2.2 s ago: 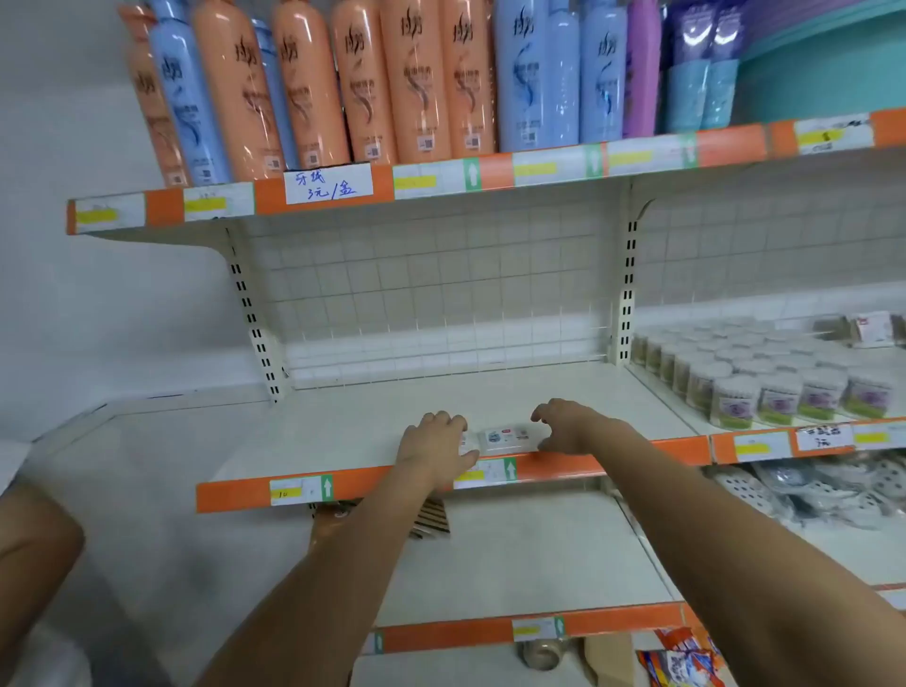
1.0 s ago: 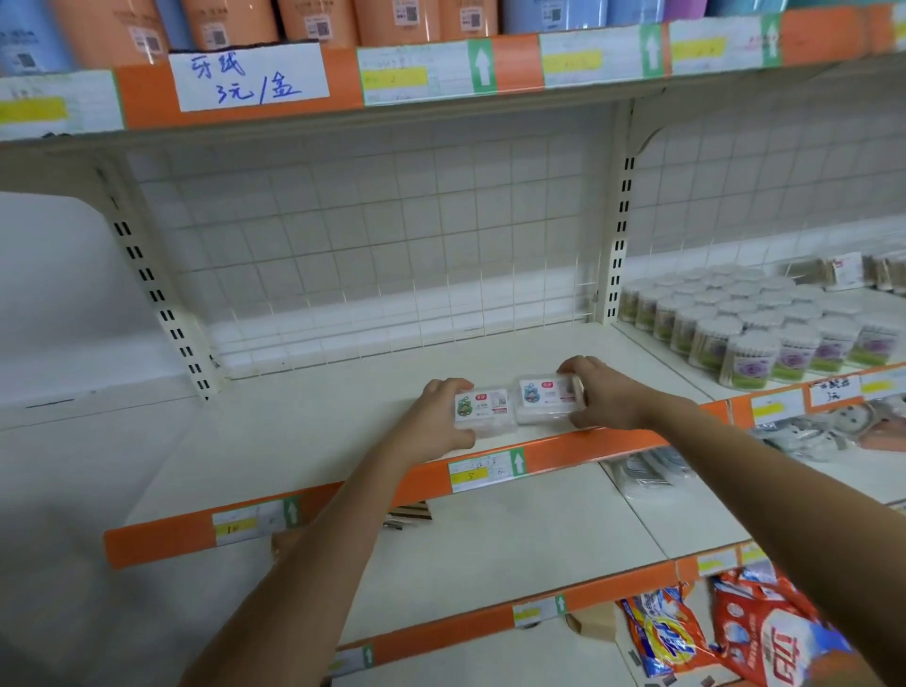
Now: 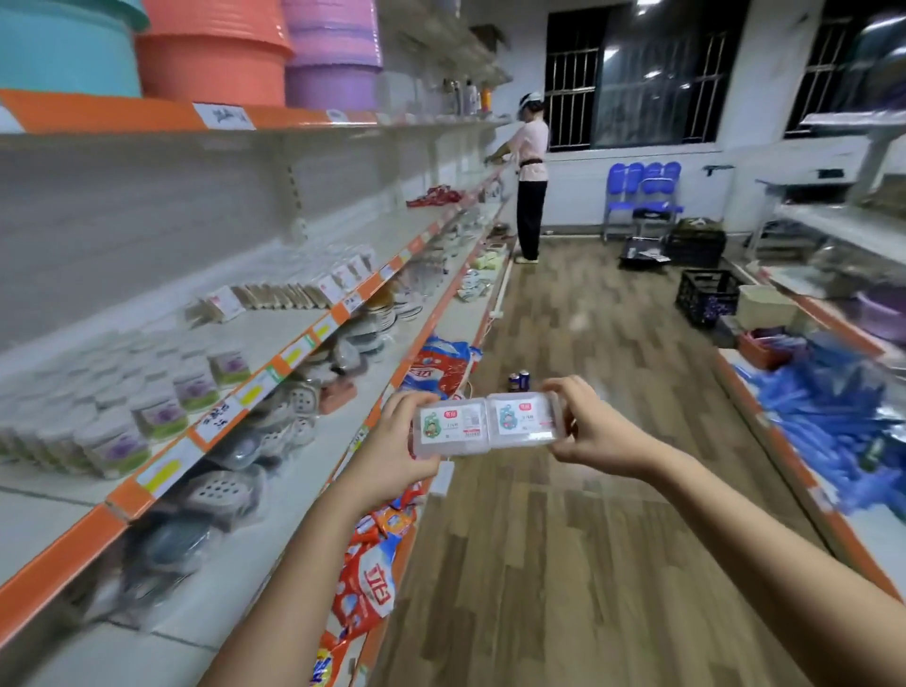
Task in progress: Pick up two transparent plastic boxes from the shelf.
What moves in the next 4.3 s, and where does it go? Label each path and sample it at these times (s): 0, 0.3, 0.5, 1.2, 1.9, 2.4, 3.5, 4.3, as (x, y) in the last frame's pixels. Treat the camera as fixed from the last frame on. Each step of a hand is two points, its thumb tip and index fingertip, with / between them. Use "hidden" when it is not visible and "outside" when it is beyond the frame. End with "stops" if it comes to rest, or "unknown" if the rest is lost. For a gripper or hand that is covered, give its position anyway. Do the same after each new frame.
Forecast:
clear plastic box with green cartoon label: (452, 428) (590, 378) (653, 359) (701, 274) (729, 234) (743, 212) (810, 193) (821, 198)
clear plastic box with blue cartoon label: (522, 419) (660, 380) (725, 367) (750, 280) (764, 233) (777, 209) (832, 194) (854, 201)
left hand: (436, 455)/(437, 397) (574, 398)/(580, 353) (636, 374)/(646, 334) (689, 282)/(700, 260) (720, 241)/(729, 223) (736, 217)/(743, 202) (801, 196)/(812, 184) (810, 200)/(825, 193)
right hand: (557, 447)/(539, 393) (686, 406)/(676, 358) (741, 391)/(740, 346) (759, 295)/(765, 270) (770, 243)/(772, 226) (779, 217)/(787, 202) (829, 200)/(842, 190) (849, 206)/(868, 201)

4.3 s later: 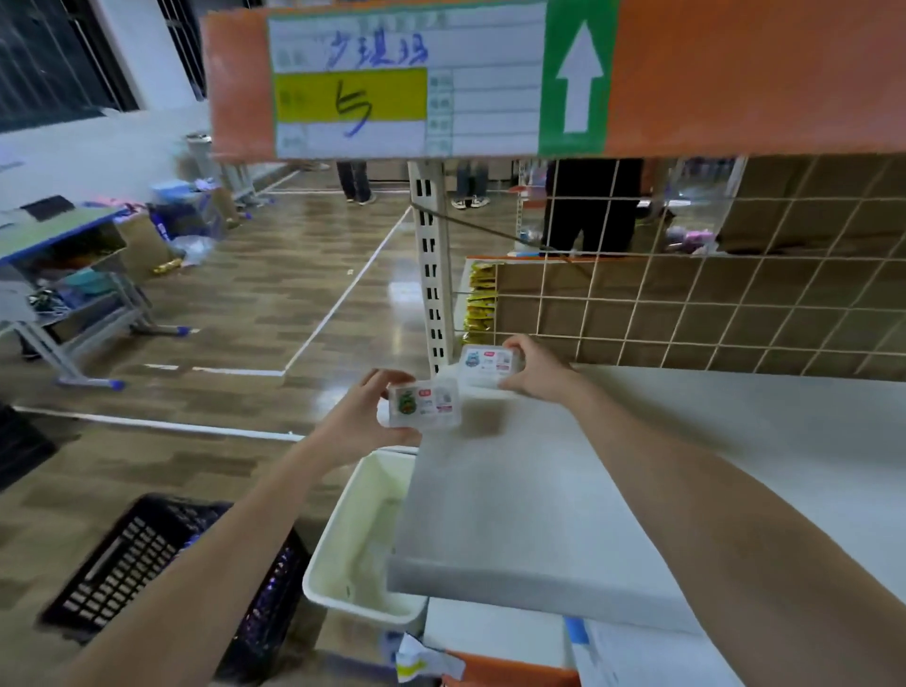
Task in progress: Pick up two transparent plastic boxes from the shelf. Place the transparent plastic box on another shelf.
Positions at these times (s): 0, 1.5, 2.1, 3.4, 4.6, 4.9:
clear plastic box with green cartoon label: (423, 404) (471, 389) (477, 383) hidden hidden hidden
left hand: (424, 439)/(413, 383) (458, 410)/(449, 368) (463, 399)/(449, 368) outside outside outside
right hand: (497, 384)/(504, 345) (543, 382)/(549, 358) (544, 382)/(548, 359) outside outside outside

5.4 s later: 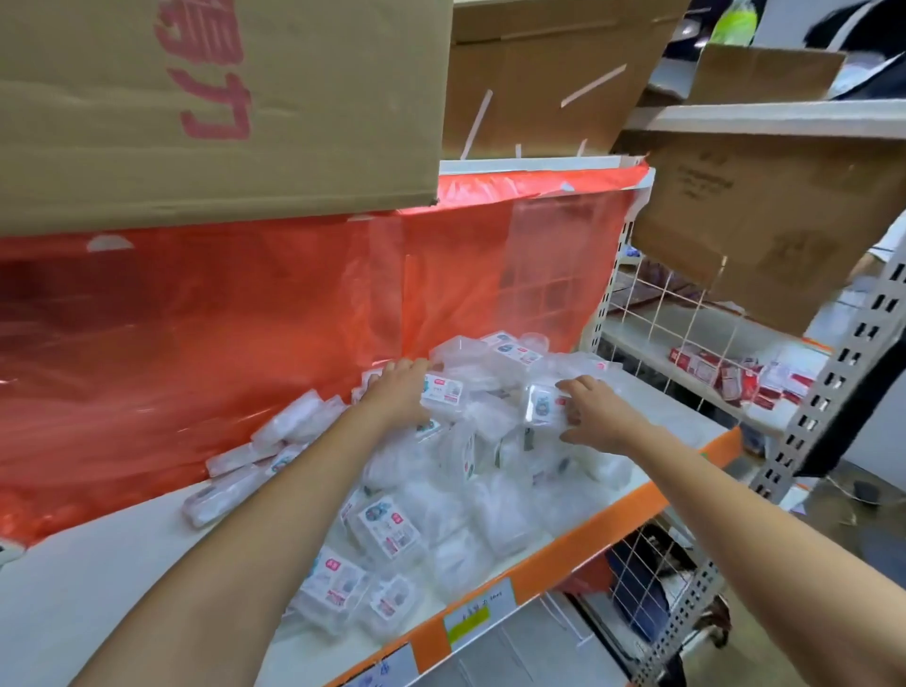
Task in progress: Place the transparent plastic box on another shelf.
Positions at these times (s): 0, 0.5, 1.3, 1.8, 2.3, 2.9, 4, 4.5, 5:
clear plastic box with blue cartoon label: (440, 394) (444, 379) (164, 548) hidden hidden hidden hidden hidden hidden
clear plastic box with blue cartoon label: (548, 407) (535, 376) (297, 490) hidden hidden hidden hidden hidden hidden
left hand: (430, 418)/(428, 366) (429, 401)/(430, 349) (174, 591)/(142, 505) unknown
right hand: (560, 435)/(558, 379) (543, 404)/(539, 346) (324, 519)/(293, 450) unknown

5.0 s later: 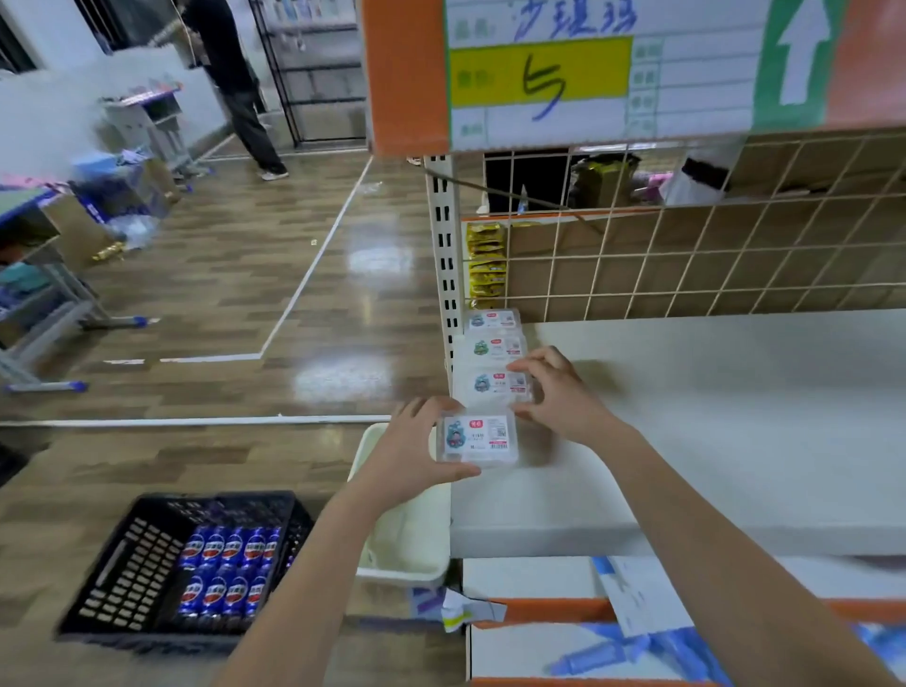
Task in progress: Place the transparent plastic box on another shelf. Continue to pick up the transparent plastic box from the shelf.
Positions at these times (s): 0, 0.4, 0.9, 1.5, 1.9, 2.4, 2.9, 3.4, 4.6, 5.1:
clear plastic box with blue cartoon label: (477, 438) (492, 439) (501, 431) stops
left hand: (478, 465)/(461, 404) (493, 463)/(469, 402) (500, 452)/(468, 400) (500, 447)/(461, 398) (531, 367)/(518, 339) (847, 458)/(806, 422) outside outside outside outside
right hand: (507, 406)/(509, 365) (518, 400)/(518, 357) (545, 381)/(540, 350) (550, 376)/(542, 346) (590, 372)/(584, 342) (883, 478)/(892, 435) outside outside outside outside

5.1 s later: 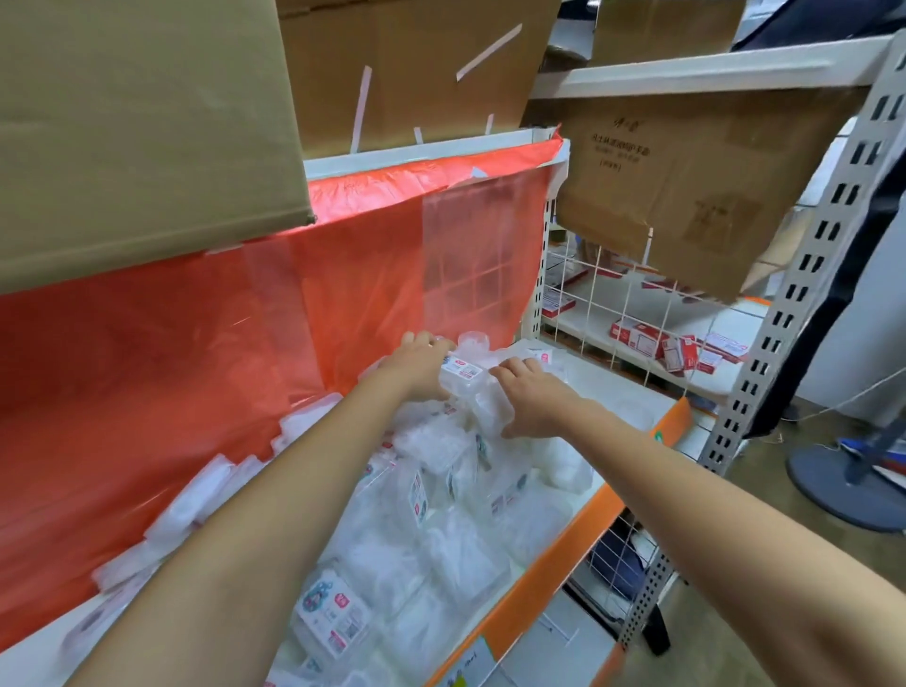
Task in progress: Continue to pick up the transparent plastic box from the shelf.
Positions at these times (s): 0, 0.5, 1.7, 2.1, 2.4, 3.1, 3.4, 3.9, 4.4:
clear plastic box with blue cartoon label: (460, 374) (457, 369) (417, 530) outside outside hidden hidden hidden hidden
clear plastic box with blue cartoon label: (490, 404) (496, 409) (487, 468) (338, 589) outside hidden hidden hidden hidden
left hand: (449, 396)/(453, 342) (459, 401)/(442, 351) (427, 563)/(374, 499) outside outside unknown
right hand: (497, 428)/(489, 364) (498, 433)/(486, 379) (501, 446)/(469, 450) (341, 546)/(310, 570) outside unknown

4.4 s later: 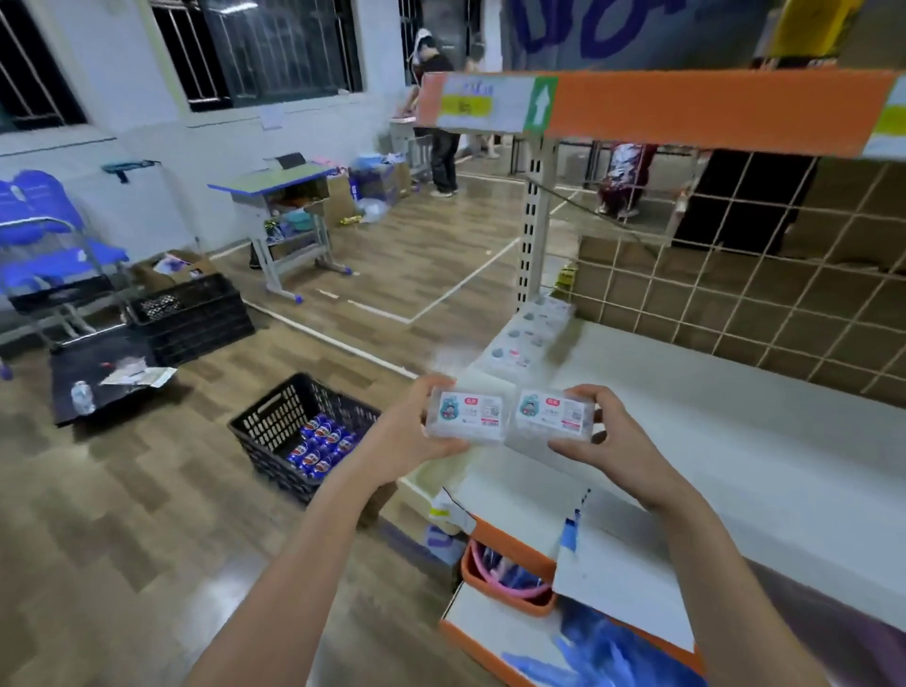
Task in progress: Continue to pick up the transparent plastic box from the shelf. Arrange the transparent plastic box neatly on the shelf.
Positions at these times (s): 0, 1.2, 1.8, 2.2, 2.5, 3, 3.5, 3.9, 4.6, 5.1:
clear plastic box with blue cartoon label: (469, 414) (479, 308) (485, 302) (515, 306) (577, 323) (604, 317) (599, 311) (591, 308) (591, 308) hidden
clear plastic box with blue cartoon label: (553, 415) (496, 384) (492, 382) (491, 381) (491, 381) (491, 381) (491, 381) (491, 381) hidden hidden
left hand: (465, 446)/(454, 387) (480, 343)/(477, 299) (488, 336)/(489, 295) (517, 336)/(521, 302) (575, 346)/(579, 311) (603, 339)/(598, 307) (596, 330)/(589, 305) (597, 322)/(589, 303) (762, 480)/(772, 466) outside
right hand: (549, 439)/(565, 393) (477, 394)/(516, 369) (483, 393)/(514, 362) (526, 384)/(545, 359) (612, 366)/(627, 349) (640, 348)/(644, 337) (634, 340)/(637, 332) (634, 343)/(635, 326) (807, 513)/(833, 498) outside

